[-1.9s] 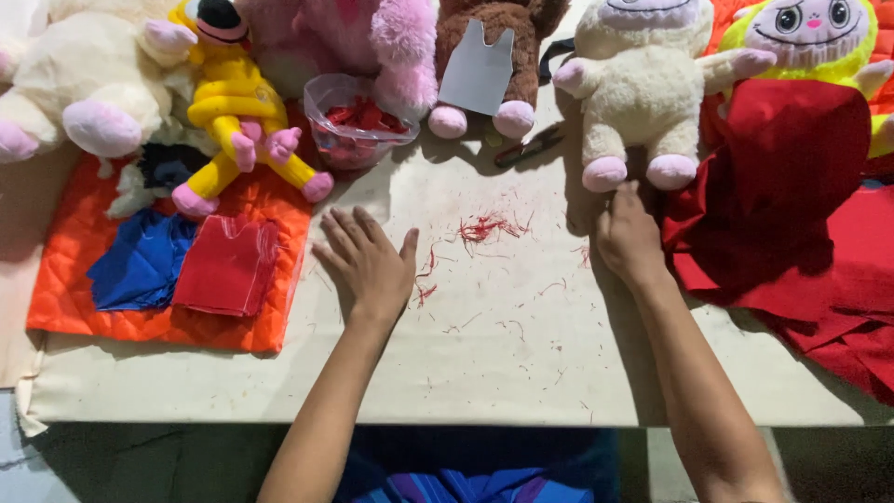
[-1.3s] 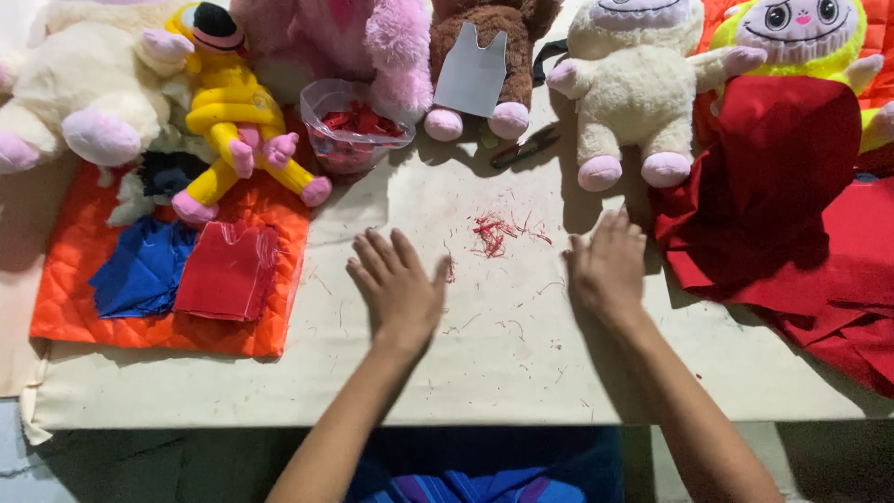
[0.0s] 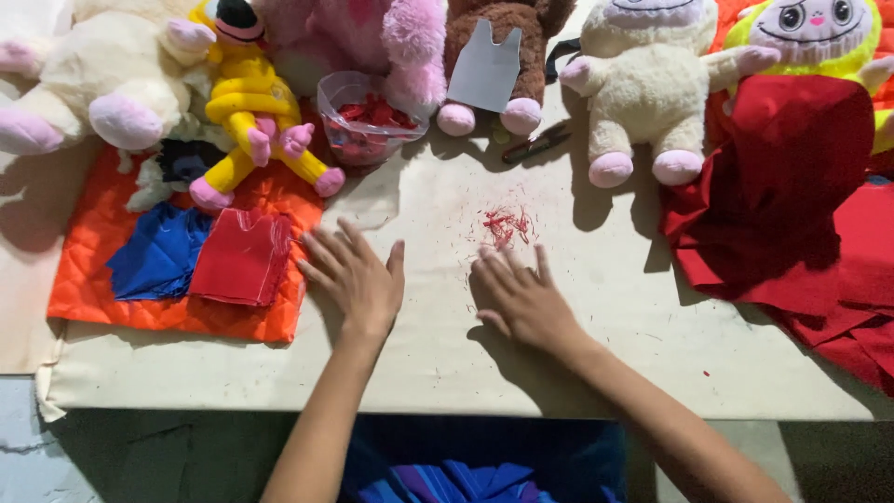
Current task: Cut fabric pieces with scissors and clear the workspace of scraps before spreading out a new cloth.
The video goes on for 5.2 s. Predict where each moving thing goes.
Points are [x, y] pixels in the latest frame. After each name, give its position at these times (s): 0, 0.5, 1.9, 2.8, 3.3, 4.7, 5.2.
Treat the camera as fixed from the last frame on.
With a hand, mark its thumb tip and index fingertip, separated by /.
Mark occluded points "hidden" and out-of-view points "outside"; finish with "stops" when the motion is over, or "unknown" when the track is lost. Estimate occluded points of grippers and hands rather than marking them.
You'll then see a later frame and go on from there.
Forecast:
red thread scraps: [503, 225] [491, 238] [496, 234] [496, 234] [496, 234] [511, 243] [494, 255]
left hand: [402, 245]/[340, 222] [411, 304]/[344, 283] [442, 283]/[436, 244] [574, 343]/[568, 284] [606, 359]/[612, 304] [516, 277]/[498, 229] [486, 234]/[484, 201]
right hand: [474, 316]/[473, 260] [491, 282]/[495, 230] [494, 349]/[480, 294] [643, 213]/[621, 189] [644, 214]/[615, 194] [538, 220]/[548, 187] [506, 234]/[501, 208]

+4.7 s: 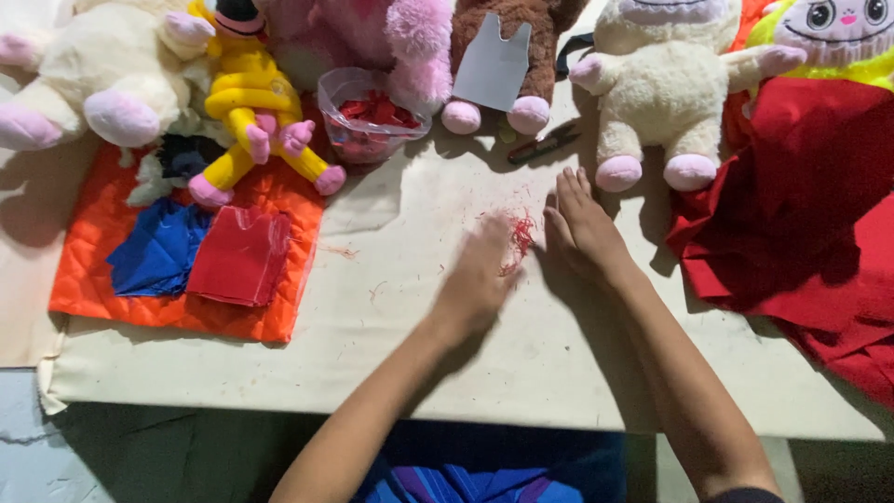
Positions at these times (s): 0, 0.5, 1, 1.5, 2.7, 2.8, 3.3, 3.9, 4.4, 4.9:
red thread scraps: [520, 235] [502, 246] [497, 246] [491, 245] [520, 265] [520, 265] [520, 265] [518, 256] [520, 254] [504, 239]
left hand: [525, 270]/[507, 220] [495, 225]/[493, 191] [470, 236]/[481, 216] [485, 261]/[484, 258] [303, 154]/[367, 151] [303, 157]/[365, 156] [303, 159]/[363, 154] [446, 211]/[449, 201] [496, 285]/[504, 249] [509, 271]/[503, 232]
right hand: [548, 211]/[559, 177] [514, 225]/[510, 199] [497, 265]/[478, 241] [505, 234]/[494, 237] [336, 339]/[332, 286] [350, 336]/[339, 294] [363, 358]/[353, 305] [452, 292]/[452, 250] [482, 316]/[476, 285] [492, 287]/[507, 232]

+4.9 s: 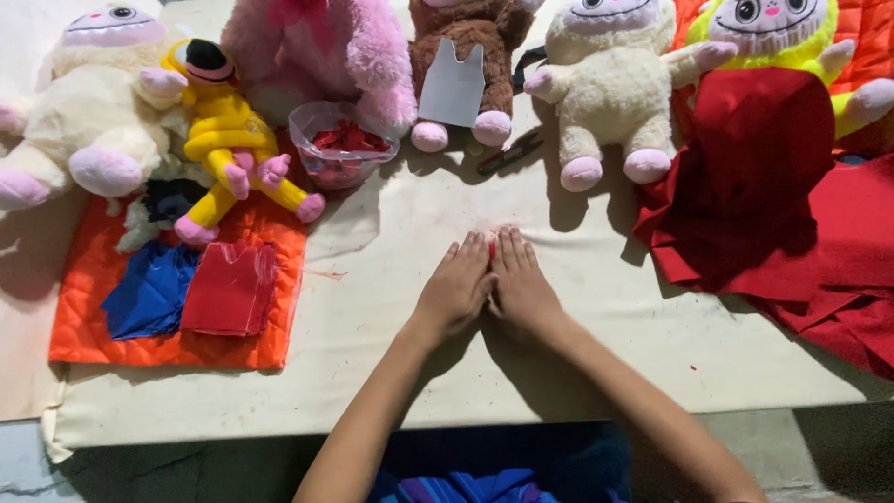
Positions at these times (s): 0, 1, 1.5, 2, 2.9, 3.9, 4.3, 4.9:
red thread scraps: [492, 250] [481, 269] [475, 279] [475, 276] [467, 285] [479, 280] [485, 278] hidden
left hand: [499, 280]/[490, 244] [489, 248]/[477, 216] [457, 249]/[451, 210] [420, 238]/[428, 209] [428, 241]/[433, 210] stops
right hand: [485, 298]/[495, 243] [503, 272]/[483, 247] [463, 306]/[484, 263] [460, 314]/[487, 272] [467, 306]/[454, 255] [471, 315]/[439, 290] [497, 278]/[478, 262] [508, 262]/[499, 259]

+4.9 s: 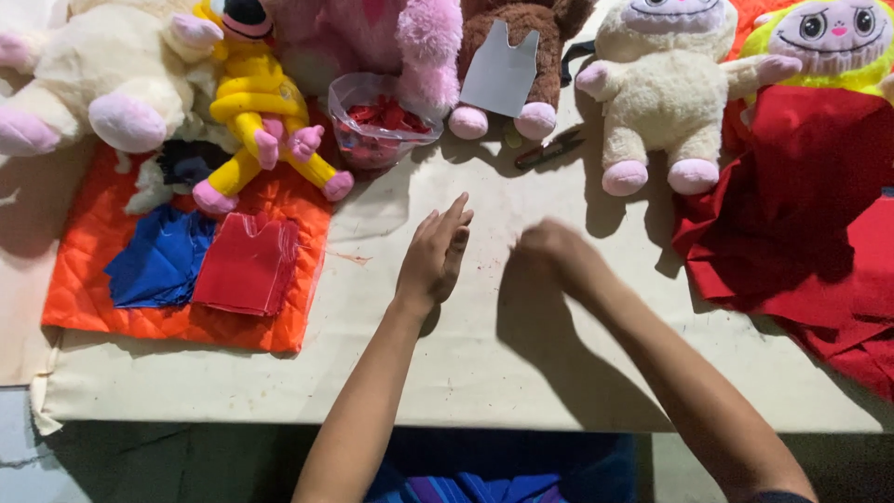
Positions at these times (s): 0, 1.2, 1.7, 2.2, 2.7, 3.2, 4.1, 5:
left hand: [465, 227]/[467, 194] [553, 308]/[551, 272] [441, 225]/[465, 228] [504, 267]/[489, 239] [501, 267]/[506, 236] [451, 234]/[470, 217] [456, 223]/[478, 227] [493, 214]/[499, 219]
right hand: [531, 258]/[523, 255] [548, 243]/[561, 208] [498, 368]/[479, 318] [537, 300]/[559, 264] [519, 303]/[539, 257] [528, 291]/[518, 251] [508, 271]/[506, 256] [516, 274]/[510, 269]

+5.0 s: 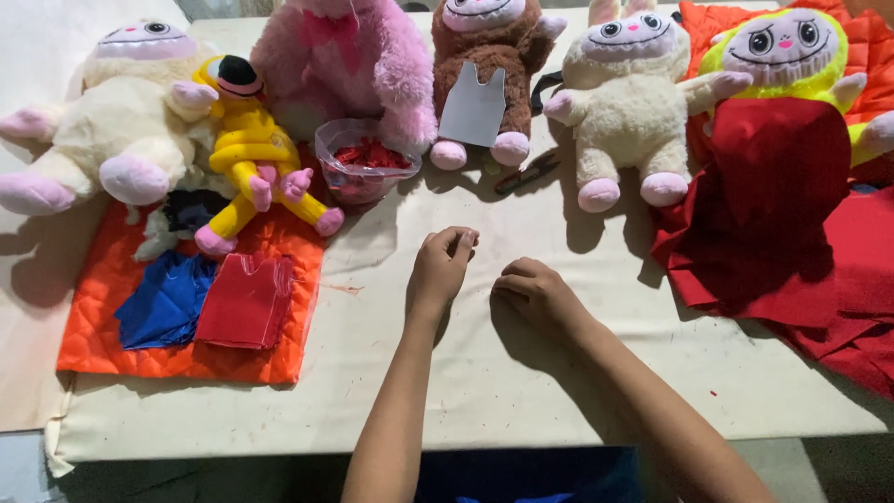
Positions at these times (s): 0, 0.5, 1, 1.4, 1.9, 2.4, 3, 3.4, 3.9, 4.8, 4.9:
large red cloth: [757, 210] [757, 210] [757, 210] [757, 210] [757, 210] [771, 206] [495, 249] [524, 241] [534, 227] [560, 116] [560, 93]
left hand: [471, 235]/[478, 239] [431, 222]/[448, 225] [441, 245]/[447, 256] [440, 245]/[446, 253] [448, 222]/[459, 225] [461, 227]/[468, 234] [447, 217]/[488, 222] [423, 225]/[443, 219] [357, 220]/[352, 188] [359, 106]/[356, 87] [317, 94]/[319, 73]
right hand: [499, 292]/[494, 287] [450, 192]/[461, 193] [356, 156]/[363, 161] [357, 175]/[353, 156] [530, 209]/[534, 215] [709, 207]/[720, 201] [539, 227]/[573, 173] [629, 210]/[619, 205] [693, 195]/[666, 189] [757, 27]/[739, 11] [776, 53]/[774, 20]

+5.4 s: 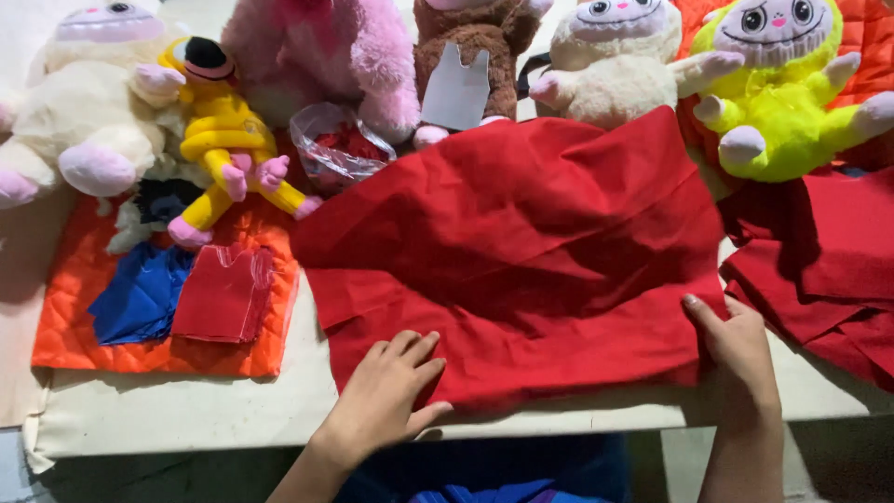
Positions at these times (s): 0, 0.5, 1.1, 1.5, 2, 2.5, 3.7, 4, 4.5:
large red cloth: [517, 265] [526, 300] [523, 315] [517, 310] [518, 309] [515, 302] [518, 302] [519, 300] [528, 297]
left hand: [448, 407]/[443, 362] [390, 457]/[398, 337] [451, 364]/[423, 277] [453, 342]/[419, 263] [466, 315]/[438, 247] [495, 284]/[480, 224] [479, 270]/[447, 210] [484, 275]/[449, 212] [553, 405]/[569, 331]
right hand: [688, 298]/[685, 301] [682, 367]/[721, 407] [703, 367]/[726, 390] [679, 253]/[693, 266] [676, 249]/[690, 225] [579, 160]/[609, 162] [561, 220]/[585, 188] [570, 219]/[595, 192] [584, 222]/[610, 192]

